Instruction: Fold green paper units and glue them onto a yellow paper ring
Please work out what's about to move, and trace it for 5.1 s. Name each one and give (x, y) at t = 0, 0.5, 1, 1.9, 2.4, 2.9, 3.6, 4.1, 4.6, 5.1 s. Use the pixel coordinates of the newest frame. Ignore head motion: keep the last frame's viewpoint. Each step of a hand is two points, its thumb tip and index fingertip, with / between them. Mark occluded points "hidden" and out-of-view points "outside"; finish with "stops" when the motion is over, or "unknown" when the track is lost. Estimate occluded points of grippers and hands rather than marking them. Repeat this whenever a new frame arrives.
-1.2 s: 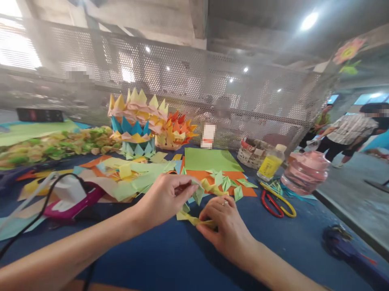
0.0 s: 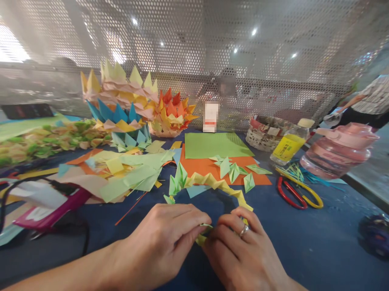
yellow paper ring: (210, 206) (208, 206) (209, 206) (209, 207) (219, 194) (212, 195) (215, 196) (213, 196) (214, 198) (211, 195)
folded green paper unit: (205, 226) (205, 230) (204, 231) (204, 231) (228, 190) (223, 197) (223, 200) (225, 204) (226, 206) (222, 201)
left hand: (200, 224)/(211, 229) (203, 225)/(211, 235) (203, 227)/(210, 238) (200, 231)/(213, 236) (193, 216)/(179, 249) (212, 209)/(211, 206) (215, 212)/(211, 202) (217, 215)/(209, 212) (219, 219)/(211, 215) (214, 211)/(209, 203)
right hand: (213, 234)/(208, 248) (210, 233)/(214, 250) (208, 230)/(217, 247) (206, 230)/(208, 242) (223, 205)/(231, 220) (216, 210)/(218, 218) (217, 213)/(223, 231) (215, 212)/(215, 208) (217, 213)/(216, 215) (211, 220)/(213, 209)

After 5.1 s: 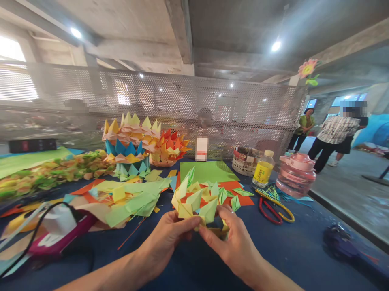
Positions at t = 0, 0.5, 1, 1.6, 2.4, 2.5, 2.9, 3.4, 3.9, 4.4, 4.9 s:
folded green paper unit: (208, 212) (209, 212) (208, 212) (210, 216) (210, 216) (210, 216) (212, 218) (210, 217) (210, 218) (202, 209) (195, 222)
left hand: (203, 218)/(200, 215) (203, 219)/(200, 217) (202, 218)/(200, 216) (204, 222)/(201, 220) (204, 221)/(200, 220) (204, 221)/(201, 221) (206, 224)/(201, 226) (205, 223)/(201, 224) (205, 224)/(202, 223) (199, 209)/(195, 221) (206, 247)/(191, 257)
right hand: (201, 226)/(203, 220) (202, 224)/(203, 222) (197, 236)/(200, 224) (201, 231)/(201, 235) (206, 225)/(206, 227) (207, 225)/(206, 228) (209, 224)/(208, 231) (204, 233)/(202, 225) (204, 228)/(203, 229) (201, 234)/(208, 231) (204, 230)/(213, 226)

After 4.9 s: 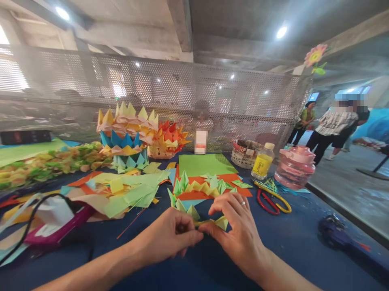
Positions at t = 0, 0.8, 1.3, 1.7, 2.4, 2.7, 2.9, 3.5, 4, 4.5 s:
left hand: (205, 236)/(189, 246) (201, 233)/(198, 239) (201, 232)/(198, 240) (200, 232)/(198, 241) (197, 231)/(194, 243) (198, 226)/(196, 237) (199, 224)/(197, 233) (194, 229)/(193, 241) (198, 225)/(196, 234) (198, 227)/(200, 239)
right hand: (202, 221)/(212, 217) (204, 226)/(213, 230) (204, 227)/(211, 230) (204, 229)/(211, 231) (209, 218)/(212, 224) (208, 218)/(212, 223) (207, 222)/(210, 226) stops

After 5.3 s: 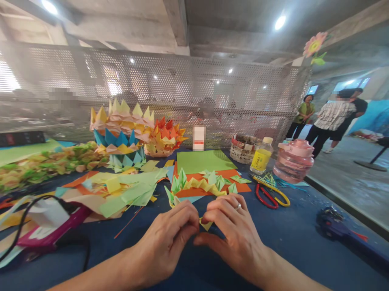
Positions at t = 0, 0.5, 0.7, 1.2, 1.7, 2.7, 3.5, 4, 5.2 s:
left hand: (192, 223)/(193, 236) (194, 227)/(198, 240) (194, 228)/(197, 243) (192, 226)/(193, 238) (195, 253)/(184, 261) (209, 273)/(220, 264) (193, 223)/(191, 240) (204, 250)/(205, 264) unknown
right hand: (195, 240)/(204, 225) (200, 227)/(207, 223) (199, 225)/(206, 223) (195, 235)/(203, 226) (207, 216)/(199, 216) (205, 218)/(203, 221) (197, 231)/(199, 220) (222, 204)/(215, 200) (249, 178)/(240, 179)

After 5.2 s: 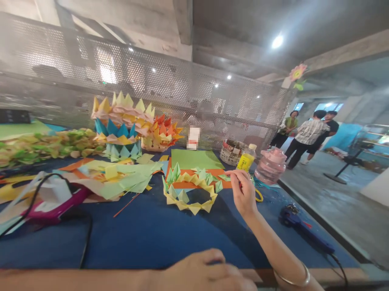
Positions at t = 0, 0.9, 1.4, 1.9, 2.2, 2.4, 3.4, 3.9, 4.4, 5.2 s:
dark blue glue gun: (301, 226) (301, 226) (301, 226) (301, 226) (301, 226) (301, 226) (301, 226) (301, 226) (292, 219) (245, 211)
folded green paper unit: (219, 186) (219, 185) (219, 186) (211, 170) (177, 182) (177, 185) (178, 183) (176, 193) (175, 193) (171, 189)
right hand: (232, 174)/(226, 175) (216, 185)/(219, 181) (220, 186)/(221, 182) (217, 176)/(215, 178) (183, 189)/(182, 192) (186, 185)/(183, 183) (181, 191)/(186, 193) (182, 203)/(184, 209) (293, 220)/(288, 213) (240, 218)/(240, 213)

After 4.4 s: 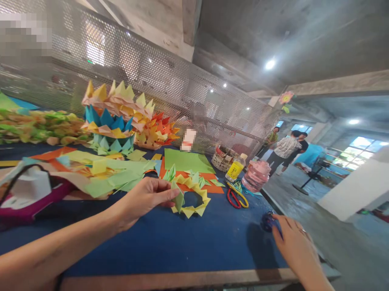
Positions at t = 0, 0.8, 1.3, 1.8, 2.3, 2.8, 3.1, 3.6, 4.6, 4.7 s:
dark blue glue gun: (273, 225) (242, 218) (189, 230) (186, 233) (189, 234) (190, 237) (197, 241) (267, 208) (269, 223) (269, 223)
folded green paper unit: (177, 197) (172, 193) (172, 191) (173, 191) (172, 190) (170, 187) (168, 185) (170, 186) (170, 183) (168, 181)
left hand: (183, 191)/(179, 200) (179, 185)/(177, 192) (179, 185)/(175, 196) (177, 185)/(174, 198) (177, 186)/(171, 197) (174, 179)/(170, 193) (173, 176)/(170, 190) (175, 181)/(172, 191) (174, 178)/(172, 187) (173, 174)/(170, 185)
right hand: (273, 226)/(269, 219) (235, 224)/(234, 218) (191, 233)/(193, 235) (190, 235)/(191, 239) (189, 239)/(193, 243) (190, 241)/(193, 246) (198, 245)/(202, 246) (262, 215)/(266, 212) (211, 214)/(209, 199) (199, 217)/(198, 201)

